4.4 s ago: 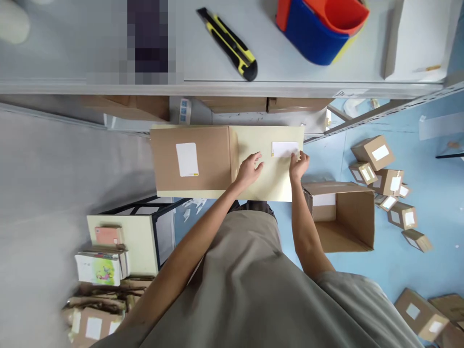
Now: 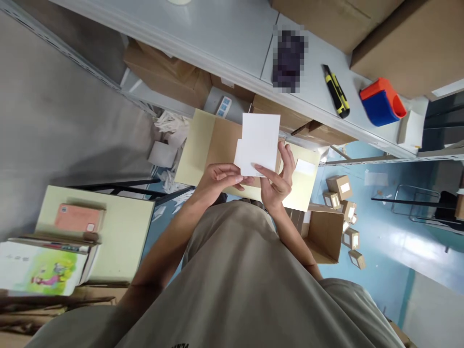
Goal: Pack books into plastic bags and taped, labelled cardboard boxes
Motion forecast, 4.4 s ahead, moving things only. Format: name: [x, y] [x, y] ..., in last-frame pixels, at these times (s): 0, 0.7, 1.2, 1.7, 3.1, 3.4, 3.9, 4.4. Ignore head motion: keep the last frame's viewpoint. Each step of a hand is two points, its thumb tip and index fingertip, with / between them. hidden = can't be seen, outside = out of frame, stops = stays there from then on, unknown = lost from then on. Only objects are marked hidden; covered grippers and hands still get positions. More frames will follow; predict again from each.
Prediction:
white adhesive label: [260, 144] [181, 113] [145, 120] [170, 142] [221, 149] [235, 152] [250, 156] [259, 166]
left hand: [247, 177]/[243, 179] [167, 152]/[176, 158] [167, 149]/[171, 151] [173, 156]/[176, 157] unknown
right hand: [257, 167]/[251, 165] [193, 148]/[195, 145] [176, 155]/[180, 149] [195, 144]/[194, 147] [241, 152]/[240, 160] [245, 153]/[243, 161] [255, 156]/[249, 162] [272, 162]/[270, 163]

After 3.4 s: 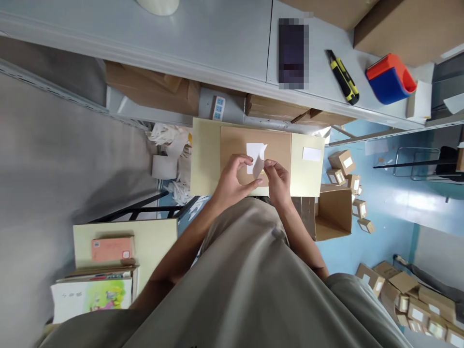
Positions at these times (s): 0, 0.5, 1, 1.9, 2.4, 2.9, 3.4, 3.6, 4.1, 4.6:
white adhesive label: [259, 164] [284, 167] [289, 172] [271, 162] [262, 159] [258, 157] stops
left hand: [262, 180]/[250, 164] [273, 173]/[255, 169] [266, 175]/[256, 176] [251, 174]/[247, 178] [249, 172]/[249, 175] [248, 172]/[248, 173] [248, 173]/[248, 173] [248, 170]/[247, 174] [245, 169]/[244, 174] [245, 170]/[241, 171]
right hand: [266, 161]/[263, 168] [279, 165]/[271, 169] [289, 162]/[286, 162] [268, 147]/[267, 142] [255, 138]/[254, 139] [255, 140]/[248, 137] [258, 140]/[252, 138] [255, 154]/[249, 149] [250, 152]/[245, 140] [254, 179]/[247, 166]

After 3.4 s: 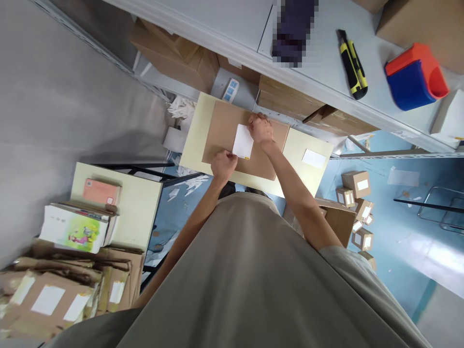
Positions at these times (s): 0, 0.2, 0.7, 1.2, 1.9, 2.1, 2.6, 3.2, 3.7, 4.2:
sealed brown cardboard box: [245, 141] [245, 141] [245, 141] [245, 141] [245, 141] [245, 141] [245, 141] [244, 149] [247, 162] [297, 210]
left hand: [233, 156]/[234, 158] [234, 153]/[233, 158] [232, 153]/[231, 158] [231, 154]/[228, 153] [232, 154]/[229, 154] [232, 154]/[229, 154] [203, 151]/[206, 147] [205, 147]/[207, 141] [218, 145]/[218, 146] [274, 193]/[271, 189]
right hand: [252, 126]/[247, 123] [245, 140]/[242, 134] [240, 137]/[240, 124] [237, 165]/[235, 150] [238, 161]/[241, 146] [240, 141]/[249, 126] [265, 172]/[275, 160] [282, 174]/[279, 170] [284, 184]/[283, 179] [326, 234]/[321, 228]

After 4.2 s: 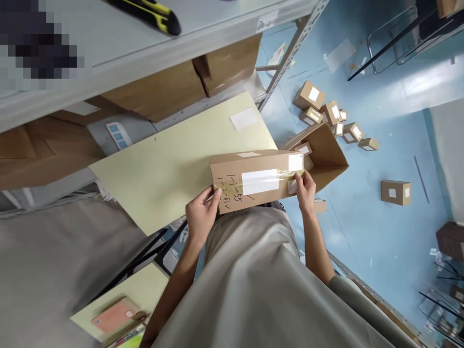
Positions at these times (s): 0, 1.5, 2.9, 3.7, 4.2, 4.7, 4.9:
sealed brown cardboard box: [257, 180] [321, 158] [266, 143] stops
large open cardboard carton: [319, 157] [319, 157] [312, 152] [296, 150] [289, 138] [284, 128] [286, 127]
left hand: [220, 190]/[220, 185] [322, 149]/[320, 142] [285, 156]/[284, 155] [282, 163]/[285, 164] [277, 153]/[276, 153] [285, 140]/[286, 140] [293, 148]/[297, 143]
right hand: [298, 173]/[294, 170] [341, 174]/[338, 175] unknown

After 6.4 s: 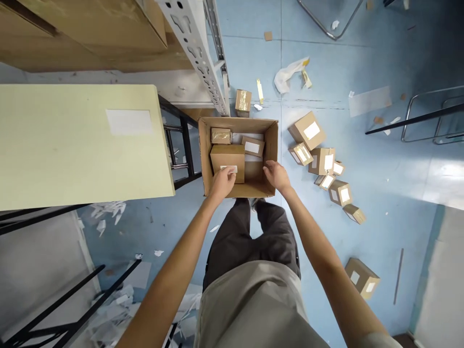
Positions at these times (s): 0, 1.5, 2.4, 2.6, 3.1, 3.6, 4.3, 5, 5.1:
large open cardboard carton: [239, 157] [246, 173] stops
small box with shiny tape: [243, 102] [247, 98] [253, 149] stops
left hand: [233, 175]/[237, 170] [246, 97]/[242, 94] [246, 187]/[248, 176] [232, 208]/[239, 200] [67, 302]/[87, 286] outside outside outside outside
right hand: [265, 168]/[264, 163] [258, 93]/[255, 90] [267, 189]/[269, 188] [254, 212]/[254, 210] [118, 265]/[131, 250] outside outside outside outside

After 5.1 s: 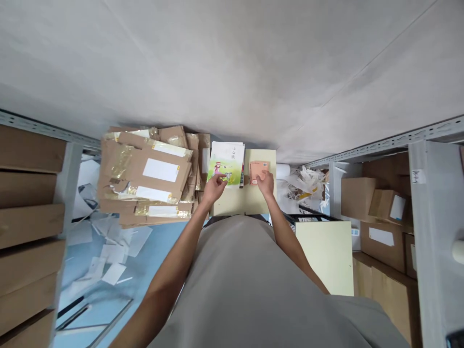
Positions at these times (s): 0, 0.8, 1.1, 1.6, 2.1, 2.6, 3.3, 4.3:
small pink book: [260, 171] [267, 185] [274, 215] [318, 257] [351, 296] [358, 297] [363, 304] [366, 303]
left hand: [225, 180]/[226, 178] [243, 195]/[243, 193] [268, 216]/[265, 216] [318, 260]/[312, 250] [365, 299]/[361, 294] [376, 314]/[356, 295] [381, 321]/[362, 300] [383, 318]/[366, 295]
right hand: [256, 175]/[259, 172] [269, 191]/[271, 194] [277, 229]/[277, 230] [331, 280]/[322, 272] [376, 328]/[366, 311] [382, 331]/[371, 313] [392, 341]/[372, 317] [395, 341]/[369, 326]

